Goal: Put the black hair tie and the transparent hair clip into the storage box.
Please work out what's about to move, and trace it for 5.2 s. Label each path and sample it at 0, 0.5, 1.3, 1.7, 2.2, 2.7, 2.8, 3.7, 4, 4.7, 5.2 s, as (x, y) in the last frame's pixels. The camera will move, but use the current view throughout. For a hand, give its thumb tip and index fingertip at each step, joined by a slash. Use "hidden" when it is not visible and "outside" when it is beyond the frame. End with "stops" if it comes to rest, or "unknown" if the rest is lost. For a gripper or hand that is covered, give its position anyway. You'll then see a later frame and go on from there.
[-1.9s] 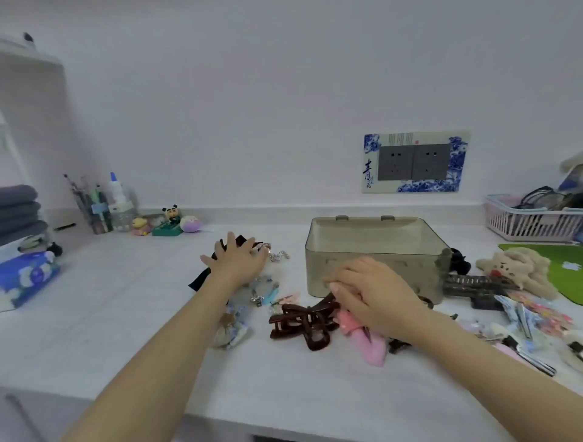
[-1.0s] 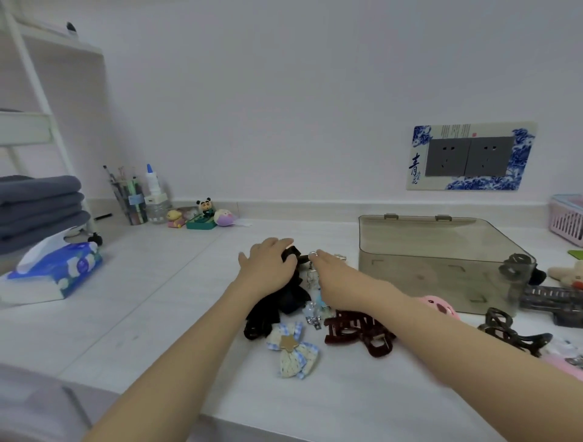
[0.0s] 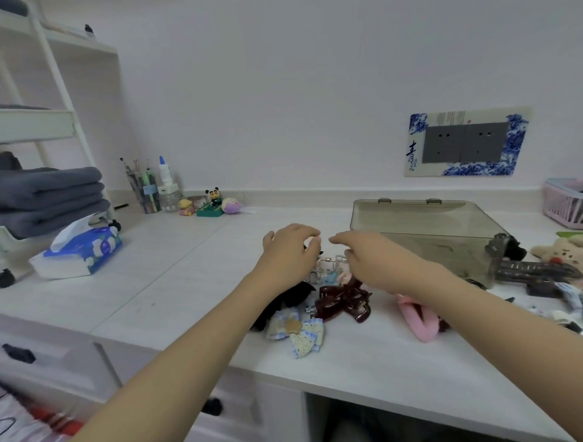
translucent gray rectangular claw clip: (533, 272) (533, 272) (533, 272) (538, 300) (556, 269) (492, 276) (501, 272) (543, 277) (547, 275) (462, 188) (438, 240)
dark openwork claw clip: (477, 306) (477, 306) (477, 306) (477, 306) (477, 306) (477, 306) (477, 306) (483, 305) (493, 289) (405, 190) (392, 230)
left hand: (315, 234)/(322, 231) (547, 237)/(546, 238) outside/(560, 277) outside/(570, 293) outside (544, 236)/(491, 269) (544, 226)/(514, 266) (521, 303)/(502, 295) (493, 270)/(474, 291) (406, 171)/(413, 173) (395, 218)/(407, 218)
right hand: (348, 247)/(326, 233) outside/(572, 229) outside outside outside (510, 281)/(513, 236) (522, 268)/(522, 236) (566, 267)/(570, 248) (569, 267)/(574, 246) (469, 168)/(476, 161) (433, 232)/(431, 219)

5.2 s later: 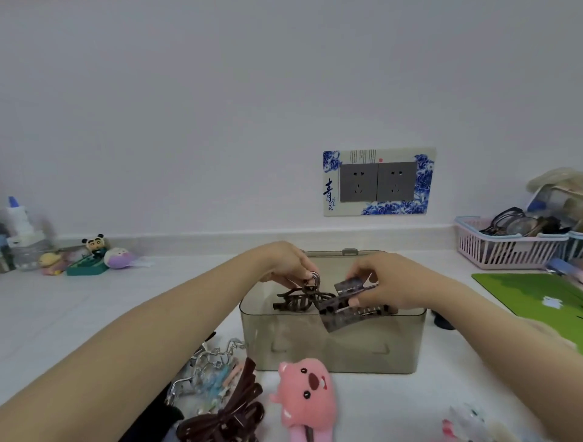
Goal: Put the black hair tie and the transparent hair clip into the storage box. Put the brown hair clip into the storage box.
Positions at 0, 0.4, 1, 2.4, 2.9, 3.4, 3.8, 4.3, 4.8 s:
translucent gray rectangular claw clip: (355, 305) (352, 314) (309, 309) (288, 311) stops
dark openwork claw clip: (302, 295) (304, 297) (288, 291) (296, 279) stops
reddish-brown claw clip: (230, 415) (230, 415) (230, 415) (230, 415) (231, 423) (240, 416) (252, 386) (261, 369) (315, 277)
silver metal claw clip: (206, 366) (206, 366) (206, 366) (206, 366) (206, 366) (206, 363) (207, 361) (195, 332) (236, 273)
left hand: (308, 276)/(319, 278) (328, 280)/(319, 278) (298, 283)/(303, 277) (275, 305)/(279, 303) outside/(263, 394) (222, 379)/(233, 361) (204, 343)/(203, 330) (186, 300)/(194, 295) (243, 241)/(250, 232)
right hand: (346, 301)/(344, 281) (341, 308)/(339, 287) (312, 318)/(312, 287) (301, 303)/(288, 294) (240, 440)/(232, 415) (244, 387)/(246, 390) (268, 357)/(260, 373) (283, 341)/(277, 359) (336, 234)/(326, 252)

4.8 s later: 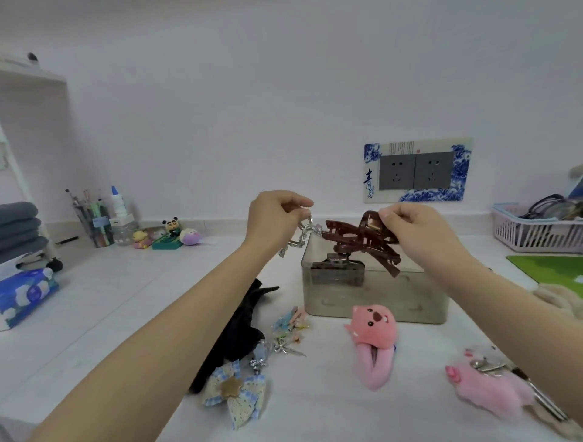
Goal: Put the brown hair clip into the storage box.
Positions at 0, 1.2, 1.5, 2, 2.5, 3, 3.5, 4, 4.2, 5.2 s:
reddish-brown claw clip: (363, 240) (393, 242) (393, 246) (386, 251) (362, 270) (367, 273) (353, 284) (346, 289) (345, 290) (341, 292)
silver metal claw clip: (302, 234) (346, 279) (345, 280) (344, 282) (324, 282) (324, 282) (324, 282) (324, 282) (324, 282) hidden
left hand: (307, 212)/(312, 205) (336, 268)/(337, 270) (336, 268)/(337, 274) (337, 268)/(339, 274) (322, 243)/(333, 253) (332, 266)/(343, 265) (335, 255)/(340, 262) (337, 260)/(340, 260) (338, 252)/(341, 253) (332, 244)/(329, 258)
right hand: (382, 204)/(373, 218) (400, 207)/(398, 220) (398, 212)/(395, 225) (389, 219)/(387, 231) (347, 244)/(355, 252) (357, 246)/(364, 254) (341, 257)/(344, 262) (336, 266)/(348, 269) (342, 267)/(350, 270) (366, 255)/(356, 255)

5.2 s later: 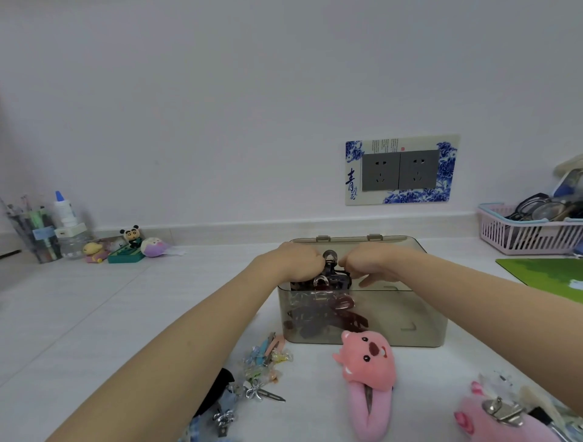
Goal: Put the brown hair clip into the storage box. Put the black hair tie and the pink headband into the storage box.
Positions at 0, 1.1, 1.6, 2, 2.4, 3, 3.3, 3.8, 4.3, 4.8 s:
large black fabric bow: (219, 385) (219, 385) (219, 385) (180, 393) (165, 327) (161, 335) (163, 333) (163, 334) (236, 315) (329, 241)
blue checked bow clip with star: outside outside outside outside outside outside outside (232, 424) (285, 396) (285, 396)
small round black claw clip: hidden hidden hidden outside outside outside outside (162, 433) (238, 391) (238, 391)
left hand: (313, 257)/(310, 272) (311, 258)/(329, 263) (227, 362)/(219, 317) (204, 332)/(213, 311) (173, 275)/(177, 255) (177, 282)/(186, 260) (182, 287)/(181, 267) (189, 288)/(187, 268) (246, 264)/(243, 254) (314, 220)/(304, 199)
right hand: (352, 267)/(341, 267) (351, 255)/(332, 250) (312, 359)/(284, 354) (308, 369)/(285, 364) (304, 366)/(277, 362) outside outside/(128, 432) outside/(158, 424) (302, 385)/(288, 357) (374, 387)/(348, 357)

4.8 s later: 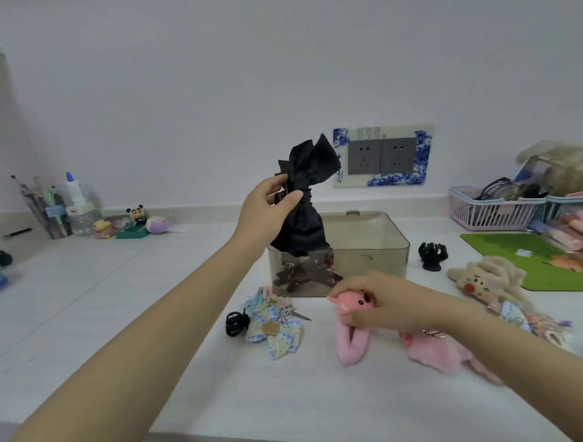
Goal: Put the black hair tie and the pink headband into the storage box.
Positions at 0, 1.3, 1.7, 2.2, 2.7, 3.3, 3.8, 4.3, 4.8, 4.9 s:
large black fabric bow: (303, 196) (366, 239) (381, 232) stops
long pink plush bear-face clip: (353, 321) (461, 219) (517, 218) (535, 224) (536, 220) (468, 224) (454, 227) (441, 225) (433, 223) (419, 218)
beige plush red-nosed hair clip: (487, 281) (487, 281) (487, 281) (505, 283) (500, 261) (376, 223) (363, 248) (364, 258) (366, 265) (366, 263)
left hand: (298, 191)/(291, 174) (368, 243)/(367, 234) (470, 239)/(459, 234) (508, 288)/(508, 254) (505, 259)/(504, 235) (385, 212)/(379, 204) (370, 239)/(365, 231) (373, 243)/(367, 243) (373, 248)/(368, 248) (374, 248)/(367, 249)
right hand: (340, 314)/(323, 296) (445, 220)/(449, 209) (499, 211)/(510, 202) (518, 218)/(534, 209) (515, 215)/(531, 205) (451, 219)/(466, 213) (438, 224)/(461, 217) (426, 222)/(446, 214) (419, 223)/(440, 211) (409, 222)/(425, 204)

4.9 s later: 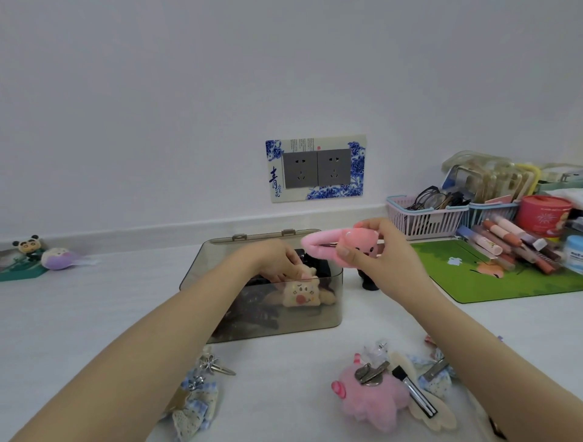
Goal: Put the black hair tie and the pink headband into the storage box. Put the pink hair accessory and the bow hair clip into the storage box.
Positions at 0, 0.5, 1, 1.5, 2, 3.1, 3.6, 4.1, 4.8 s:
long pink plush bear-face clip: (343, 245) (306, 266) (304, 304) stops
beige plush red-nosed hair clip: (301, 291) (296, 297) (296, 282) (295, 277) stops
fluffy pink plush clip: (372, 395) (372, 395) (372, 395) (372, 395) (372, 395) (294, 247) (266, 254) (263, 276) (247, 282)
left hand: (308, 273)/(303, 273) (291, 276)/(300, 283) (307, 271)/(304, 273) (282, 300)/(301, 268) (289, 250)/(294, 243) (299, 252)/(297, 235) (274, 255)/(267, 241) (266, 273)/(269, 265) (235, 299)/(240, 297)
right hand: (338, 246)/(354, 224) (307, 261)/(303, 245) (312, 287)/(321, 284) (300, 292)/(313, 283) (316, 266)/(310, 267) (301, 249)/(299, 240) (272, 247)/(272, 246) (270, 274)/(278, 271) (243, 297)/(239, 292)

